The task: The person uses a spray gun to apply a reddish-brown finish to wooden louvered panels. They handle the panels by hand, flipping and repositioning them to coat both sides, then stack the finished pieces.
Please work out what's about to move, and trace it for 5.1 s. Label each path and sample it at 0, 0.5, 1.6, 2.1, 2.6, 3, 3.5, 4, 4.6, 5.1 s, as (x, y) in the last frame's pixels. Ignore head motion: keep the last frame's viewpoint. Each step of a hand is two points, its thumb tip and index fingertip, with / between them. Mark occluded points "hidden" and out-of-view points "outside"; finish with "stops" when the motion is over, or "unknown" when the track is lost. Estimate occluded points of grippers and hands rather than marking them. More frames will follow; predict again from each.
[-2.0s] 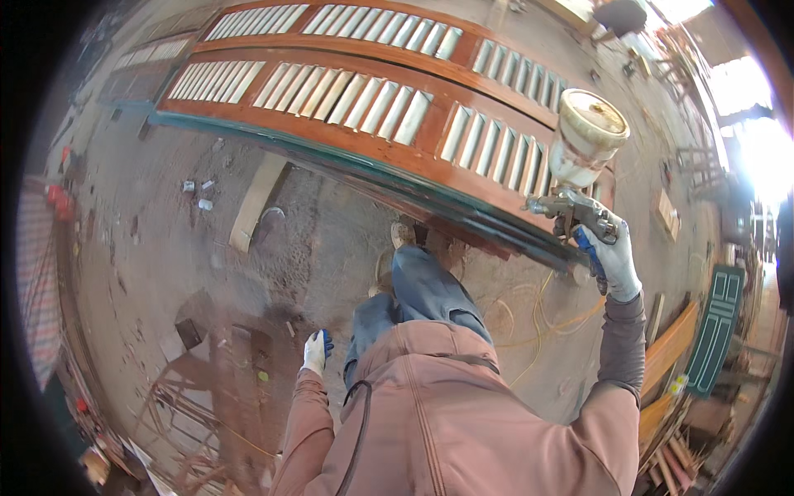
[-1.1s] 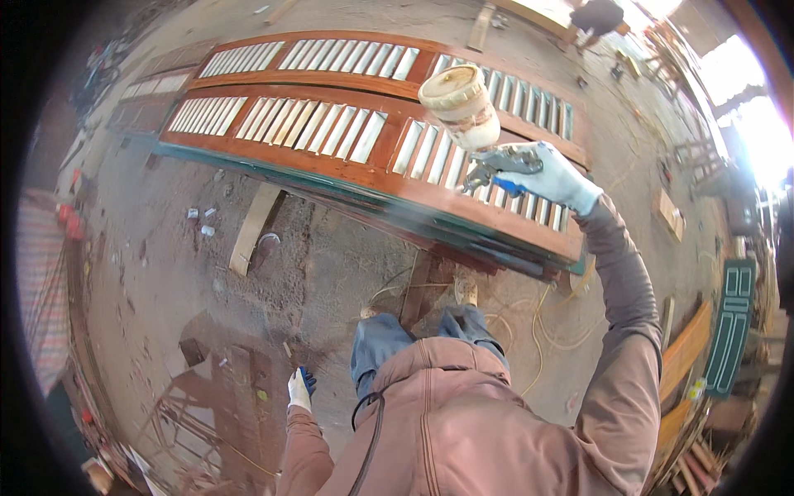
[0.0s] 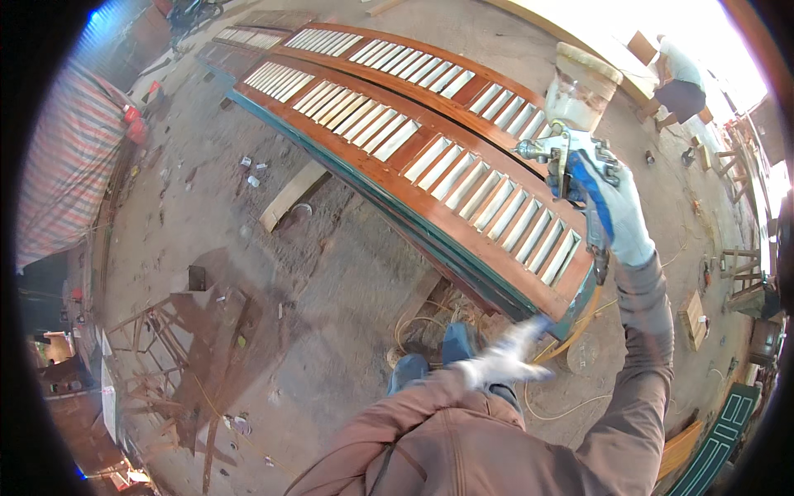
spray gun with paint cup: (571, 130) (586, 167) (562, 164) (615, 113) (596, 217) (642, 161) (644, 232) (673, 204) (644, 286) (577, 299)
yellow air hose: (573, 335) (573, 364) (601, 323) (629, 331) (628, 356) (641, 361) (638, 382) (650, 386) (581, 441) (440, 473)
left hand: (546, 372)/(545, 322) (504, 392)/(496, 390) (482, 391)/(473, 395) (552, 383)/(545, 375) (540, 391)/(535, 385) (569, 396)/(567, 384) (567, 400)/(564, 391) (578, 411)/(578, 401) (497, 418)/(495, 408) (349, 438)/(349, 428)
right hand: (580, 159)/(562, 154) (587, 201)/(579, 184) (572, 196)/(564, 186) (611, 132)/(609, 121) (609, 247)/(599, 232) (639, 181)/(638, 168) (647, 263)/(643, 242) (669, 227)/(667, 214) (640, 314)/(639, 294) (545, 329)/(553, 311)

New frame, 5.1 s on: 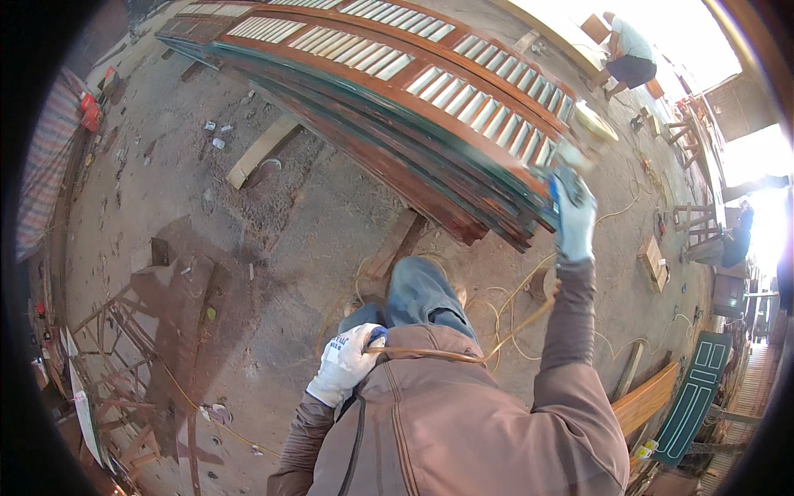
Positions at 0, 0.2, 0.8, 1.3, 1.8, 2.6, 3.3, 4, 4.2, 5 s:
spray gun with paint cup: (576, 151) (614, 204) (346, 35) (249, 8) outside (484, 38) (465, 28) outside outside (504, 4)
yellow air hose: (499, 347) (456, 351) (299, 194) (222, 103) (208, 72) (284, 78) (302, 66) (282, 17) (271, 14) (391, 56)
left hand: (382, 341)/(379, 330) (344, 323)/(344, 315) (237, 215)/(239, 210) (187, 148)/(190, 145) (181, 117)/(183, 114) (265, 70)/(275, 69) (285, 69)/(293, 70) (241, 61)/(244, 62) (238, 65)/(241, 65) (316, 82)/(325, 82)
right hand: (557, 179)/(558, 168) (589, 219)/(594, 208) (332, 53)/(337, 49) (236, 21)/(244, 19) outside (464, 44)/(477, 45) (451, 33)/(459, 34) outside outside (489, 8)/(497, 11)

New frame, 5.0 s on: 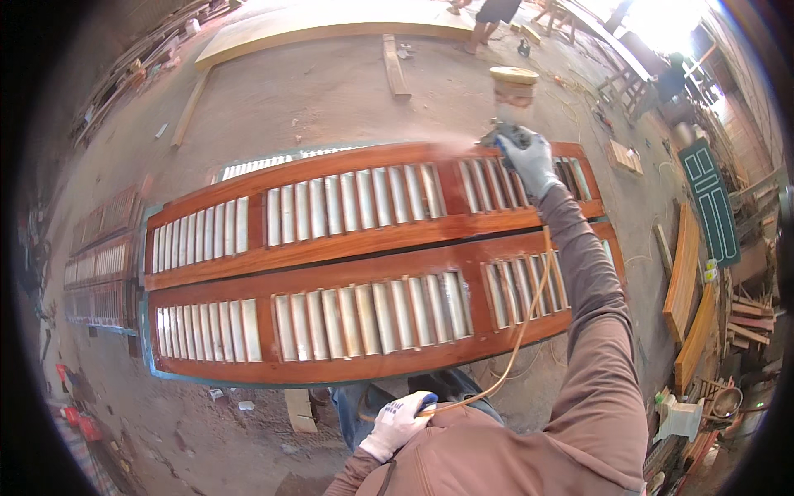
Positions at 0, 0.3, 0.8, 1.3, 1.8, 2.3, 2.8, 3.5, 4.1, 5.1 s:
spray gun with paint cup: (510, 118) (616, 138) (658, 209) (549, 222) (174, 337) (171, 281) (546, 362) (463, 460) (353, 462) (341, 439)
yellow air hose: (515, 353) (560, 348) (503, 394) (523, 382) (403, 368) (364, 378) (498, 427) (511, 424) (452, 447) (415, 407)
left hand: (431, 411)/(430, 399) (506, 387)/(504, 373) (495, 382)/(493, 372) (441, 407)/(435, 400) (343, 454)/(342, 450) (338, 458)/(332, 452) (386, 449)/(383, 430) (472, 464)/(472, 458) (355, 461)/(364, 459) (343, 437)/(348, 434)
right hand: (499, 138)/(501, 130) (600, 148)/(605, 143) (641, 210)/(646, 211) (549, 244)/(544, 232) (186, 346)/(184, 338) (179, 300)/(181, 291) (533, 365)/(535, 348) (478, 484)/(477, 468) (485, 456)/(484, 448) (384, 433)/(371, 424)

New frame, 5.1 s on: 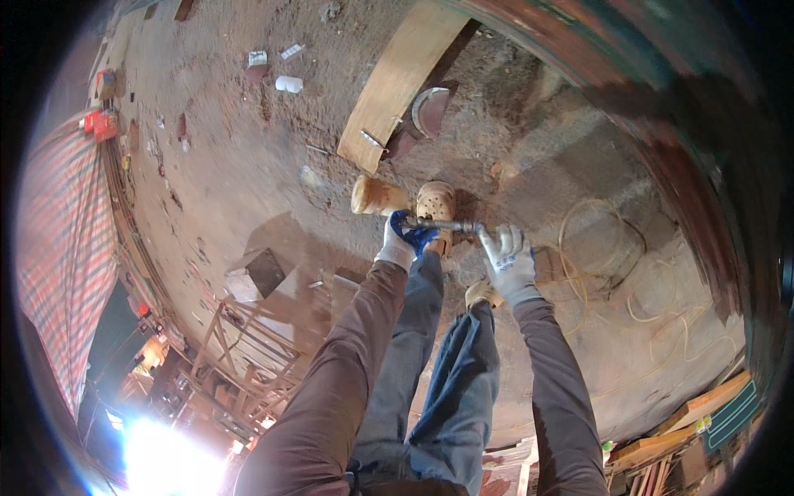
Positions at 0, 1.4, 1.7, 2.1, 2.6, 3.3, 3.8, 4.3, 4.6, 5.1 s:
spray gun with paint cup: (402, 211) (380, 177) stops
yellow air hose: (558, 254) (676, 357) (676, 357) (676, 357) (676, 357) (676, 357) hidden hidden hidden hidden
left hand: (406, 210)/(419, 210) (214, 167)/(243, 160) outside outside outside (300, 52)/(352, 28) (341, 68)/(387, 32) (494, 86)/(524, 20) (519, 73)/(542, 18) (433, 70)/outside
right hand: (485, 256)/(481, 226) (737, 388)/(749, 353) unknown

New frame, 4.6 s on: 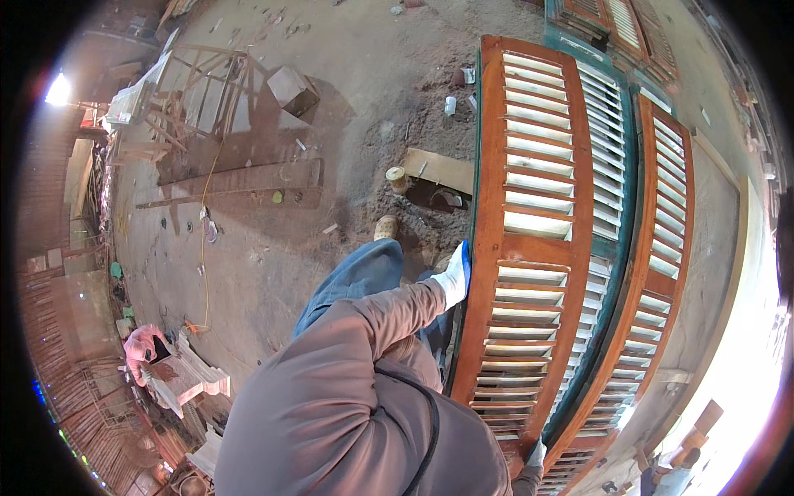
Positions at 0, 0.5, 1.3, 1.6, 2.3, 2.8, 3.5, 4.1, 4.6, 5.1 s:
reddish-brown louvered wooden panel: (521, 347) (513, 334) (420, 119) (398, 49) outside outside (661, 63) (685, 111) (700, 115) (727, 123)
left hand: (468, 239)/(486, 242) (462, 220)/(481, 223) (347, 46)/(363, 44) (335, 21)/(348, 20) outside outside (631, 14)/(638, 18) (679, 71)/(683, 85) (688, 74)/(694, 86) (696, 67)/(701, 73)
right hand: (539, 431)/(528, 435) (540, 420)/(536, 426) (540, 266)/(535, 294) (537, 120)/(539, 157) (577, 5)/(582, 27) (636, 22)/(636, 36) (702, 149)/(704, 157) (696, 164)/(696, 171) (712, 172)/(713, 177) (756, 185)/(756, 194)

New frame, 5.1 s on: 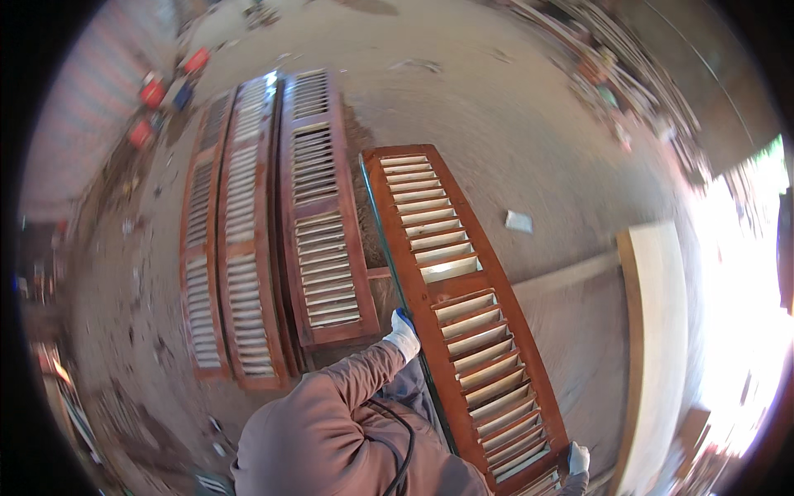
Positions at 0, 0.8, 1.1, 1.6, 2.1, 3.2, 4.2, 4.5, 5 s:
reddish-brown louvered wooden panel: (491, 378) (466, 173) (421, 141) (358, 148) (343, 169) (340, 173) (330, 162) stops
left hand: (398, 307)/(417, 301) (384, 229)/(385, 212) (401, 243)/(393, 231) (402, 226)/(390, 224) (397, 232)/(388, 231) (391, 222)/(383, 221) (427, 164)/(432, 156) (488, 142)/(477, 132) (565, 214)/(546, 210)
right hand: (568, 446)/(567, 455) (537, 91)/(543, 92) (446, 57)/(456, 57) (330, 82)/(339, 76) (306, 117)/(310, 117) (301, 130)/(306, 126) (312, 108)/(313, 111) (353, 130)/(360, 127) (377, 201)/(384, 196)

